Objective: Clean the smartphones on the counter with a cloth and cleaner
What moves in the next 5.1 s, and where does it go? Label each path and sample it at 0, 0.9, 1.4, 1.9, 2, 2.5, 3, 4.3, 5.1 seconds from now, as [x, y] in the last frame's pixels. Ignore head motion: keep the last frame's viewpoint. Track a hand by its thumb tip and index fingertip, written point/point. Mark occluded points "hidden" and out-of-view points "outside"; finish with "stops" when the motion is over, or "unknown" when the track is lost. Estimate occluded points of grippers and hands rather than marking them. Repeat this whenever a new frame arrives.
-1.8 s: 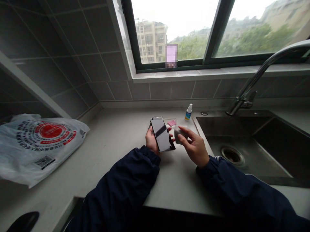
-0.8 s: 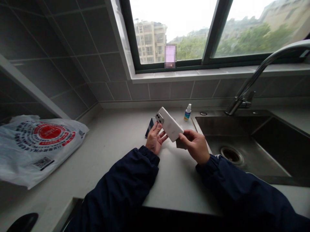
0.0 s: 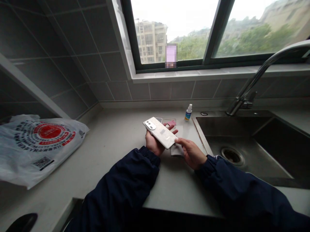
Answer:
white-backed smartphone with oval camera: [160, 133] [162, 133] [164, 135] [165, 135] [164, 134] [159, 132] [161, 133] [172, 146] [165, 138]
small grey cleaning cloth: [177, 150] [183, 141] [184, 142] [184, 144] [182, 144] [178, 139] [180, 139] [174, 127] [169, 142]
left hand: [151, 124]/[166, 122] [149, 125]/[168, 123] [151, 124]/[172, 124] [152, 125]/[173, 125] [151, 125]/[172, 125] [145, 124]/[166, 121] [147, 124]/[168, 122] [166, 129]/[183, 134] [155, 127]/[172, 128]
right hand: [174, 139]/[171, 139] [181, 134]/[181, 127] [180, 134]/[183, 128] [179, 135]/[184, 136] [178, 135]/[183, 134] [177, 133]/[173, 134] [176, 135]/[173, 134] [176, 139]/[171, 128] [169, 156]/[161, 148]

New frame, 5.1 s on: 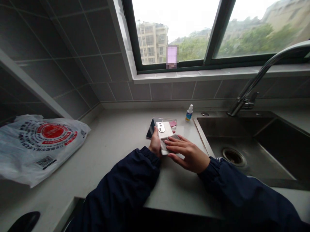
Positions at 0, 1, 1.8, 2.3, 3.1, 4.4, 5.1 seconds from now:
white-backed smartphone with oval camera: [166, 138] [173, 148] [173, 146] [164, 136] [157, 134] [176, 151] [170, 141]
small grey cleaning cloth: [170, 142] [175, 128] [173, 134] [167, 144] [163, 142] [177, 131] [170, 140]
left hand: [156, 127]/[173, 128] [166, 128]/[182, 127] [162, 128]/[181, 130] [151, 126]/[172, 129] [146, 128]/[163, 125] [169, 129]/[182, 127] [157, 126]/[176, 134]
right hand: [170, 156]/[162, 148] [173, 144]/[174, 126] [171, 150]/[165, 135] [169, 164]/[159, 151] [168, 161]/[160, 145] [174, 143]/[173, 126] [170, 154]/[161, 143]

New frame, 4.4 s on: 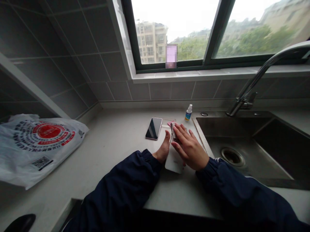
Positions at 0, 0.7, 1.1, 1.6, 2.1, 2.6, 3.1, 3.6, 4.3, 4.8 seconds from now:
white-backed smartphone with oval camera: [175, 151] [170, 141] [163, 136] [167, 139] [174, 153] [173, 149] [165, 138] [163, 134] [171, 148] [170, 145]
small grey cleaning cloth: [176, 131] [169, 140] [165, 146] [170, 138] [175, 132] [175, 129] [169, 139] [165, 142] [174, 129] [172, 133]
left hand: [168, 129]/[181, 126] [156, 126]/[176, 134] [148, 126]/[171, 129] [155, 126]/[174, 125] [169, 131]/[185, 133] [165, 128]/[181, 128] [153, 125]/[172, 123] [149, 125]/[169, 126] [164, 126]/[179, 125] [160, 127]/[177, 128]
right hand: [173, 143]/[172, 126] [169, 154]/[161, 144] [169, 164]/[159, 153] [168, 153]/[164, 136] [176, 139]/[174, 126] [177, 138]/[174, 126] [170, 150]/[164, 139] [167, 162]/[158, 149] [172, 143]/[173, 125] [169, 149]/[166, 132]

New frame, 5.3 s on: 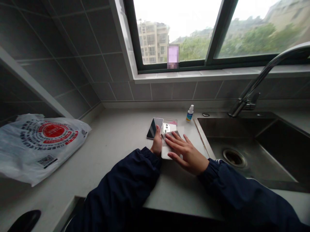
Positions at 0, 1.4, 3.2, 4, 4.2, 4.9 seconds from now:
white-backed smartphone with oval camera: [170, 141] [168, 138] [169, 130] stops
small grey cleaning cloth: [170, 138] [169, 143] [174, 151] [176, 152] stops
left hand: [158, 126]/[176, 127] [153, 127]/[173, 126] [171, 134]/[167, 125] [166, 136]/[165, 132] stops
right hand: [170, 154]/[163, 139] [168, 158]/[162, 147] [169, 140]/[173, 142] [170, 140]/[173, 141] [171, 141]/[173, 141] [172, 143]/[174, 144]

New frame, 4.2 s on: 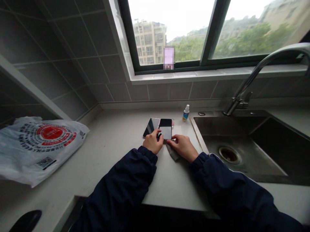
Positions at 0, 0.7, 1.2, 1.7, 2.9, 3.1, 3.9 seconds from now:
black-screen smartphone with pale rim: [152, 127] [152, 127] [153, 127] [154, 127] [155, 126] [159, 130] [167, 138]
small grey cleaning cloth: [173, 151] [173, 151] [174, 148] [173, 136] [175, 136] [177, 136] [168, 132]
left hand: [162, 135]/[162, 131] [162, 136]/[162, 132] [154, 130]/[153, 125] [157, 132]/[148, 120] [149, 120]/[157, 119] [152, 125]/[161, 121] [162, 129]/[171, 126]
right hand: [168, 140]/[170, 140] [169, 141]/[171, 142] [171, 136]/[172, 139] [173, 135]/[174, 129] [176, 134]/[179, 134] [178, 132]/[180, 130] [167, 145]/[165, 129]

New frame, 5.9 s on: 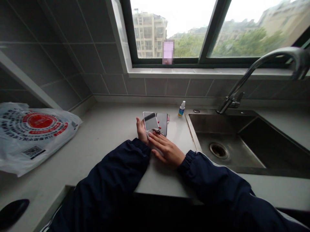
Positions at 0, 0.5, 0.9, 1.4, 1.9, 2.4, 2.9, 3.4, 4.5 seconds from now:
black-screen smartphone with pale rim: [152, 126] [159, 128] [160, 128] [160, 128] [163, 136] [160, 129] [157, 128] [158, 127] [161, 129]
small grey cleaning cloth: [155, 135] [158, 132] [157, 129] [156, 128] [165, 120] [158, 129] [154, 138] [155, 134] [162, 132]
left hand: [138, 117]/[150, 115] [146, 119]/[162, 118] [148, 119]/[163, 120] [149, 120]/[162, 118] [159, 121]/[168, 119] [146, 119]/[161, 118] [142, 117]/[160, 118] [141, 118]/[160, 117] [150, 118]/[164, 118]
right hand: [153, 151]/[147, 137] [157, 145]/[150, 134] [156, 142]/[152, 128] [156, 141]/[153, 125] [165, 131]/[166, 116] [156, 144]/[151, 130] [157, 148]/[148, 139] [156, 148]/[148, 137] [164, 135]/[159, 131]

